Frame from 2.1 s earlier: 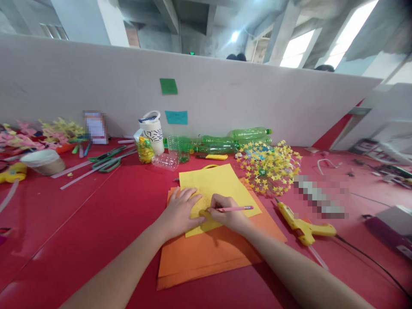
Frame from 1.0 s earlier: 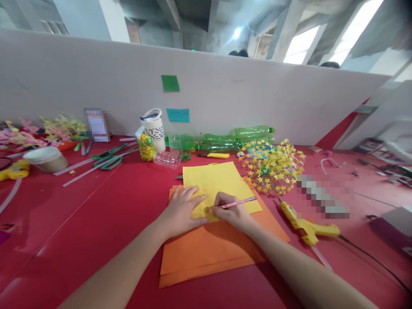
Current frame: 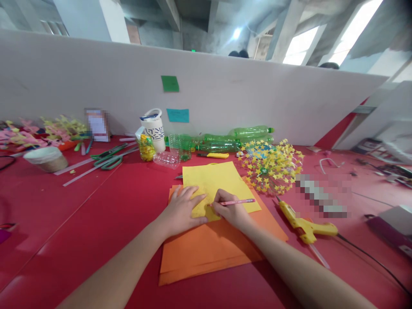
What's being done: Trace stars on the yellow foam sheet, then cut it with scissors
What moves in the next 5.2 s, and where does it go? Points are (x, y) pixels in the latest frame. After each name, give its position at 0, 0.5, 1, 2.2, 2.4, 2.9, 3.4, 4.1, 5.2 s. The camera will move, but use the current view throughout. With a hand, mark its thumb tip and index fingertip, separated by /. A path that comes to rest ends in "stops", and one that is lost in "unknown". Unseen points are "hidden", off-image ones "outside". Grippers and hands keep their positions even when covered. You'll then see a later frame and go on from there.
pink pencil: (234, 203) (234, 202) (233, 202) (233, 205) (231, 206) (233, 207) (234, 208) (232, 211) (235, 205)
left hand: (207, 220)/(208, 196) (207, 220)/(208, 197) (207, 220)/(208, 196) (208, 219)/(207, 197) (208, 219)/(207, 196) (208, 219)/(206, 196) (208, 219)/(206, 196) (207, 219)/(207, 196) (201, 212)/(205, 197)

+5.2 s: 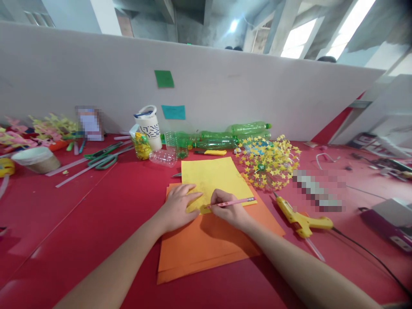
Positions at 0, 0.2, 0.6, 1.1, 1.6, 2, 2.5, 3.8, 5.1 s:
pink pencil: (232, 203) (232, 202) (232, 202) (232, 202) (232, 201) (233, 201) (232, 203) (232, 206) (226, 217)
left hand: (199, 210)/(203, 195) (200, 210)/(204, 198) (201, 210)/(204, 198) (199, 208)/(204, 197) (200, 209)/(205, 198) (199, 209)/(205, 198) (200, 210)/(205, 198) (199, 209)/(205, 198) (189, 194)/(196, 183)

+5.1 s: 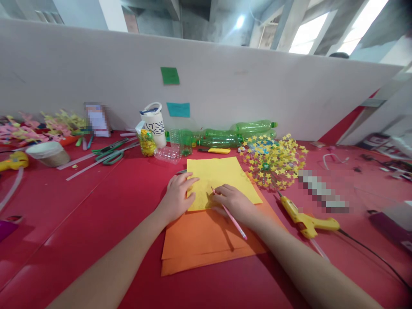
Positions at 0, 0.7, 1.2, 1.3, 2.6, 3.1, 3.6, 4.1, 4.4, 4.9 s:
yellow foam sheet: (219, 180) (224, 230) (224, 231) stops
pink pencil: (229, 214) (238, 209) (265, 176) (245, 183) (239, 189) stops
left hand: (193, 191)/(200, 180) (201, 198)/(206, 185) (204, 216)/(212, 201) (204, 215)/(212, 201) (209, 217)/(215, 200) stops
right hand: (214, 206)/(213, 203) (221, 205)/(220, 199) (239, 177)/(237, 176) (228, 176)/(226, 180) (222, 192)/(224, 193) stops

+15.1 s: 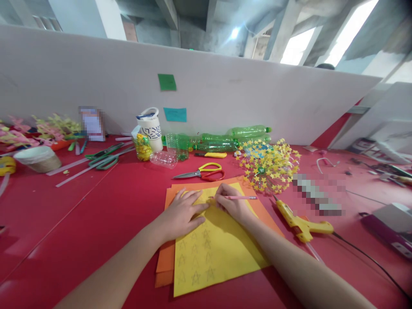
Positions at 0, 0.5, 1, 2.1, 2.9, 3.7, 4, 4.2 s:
yellow foam sheet: (217, 230) (215, 222) stops
left hand: (206, 218)/(211, 206) (203, 211)/(209, 203) (201, 212)/(200, 196) stops

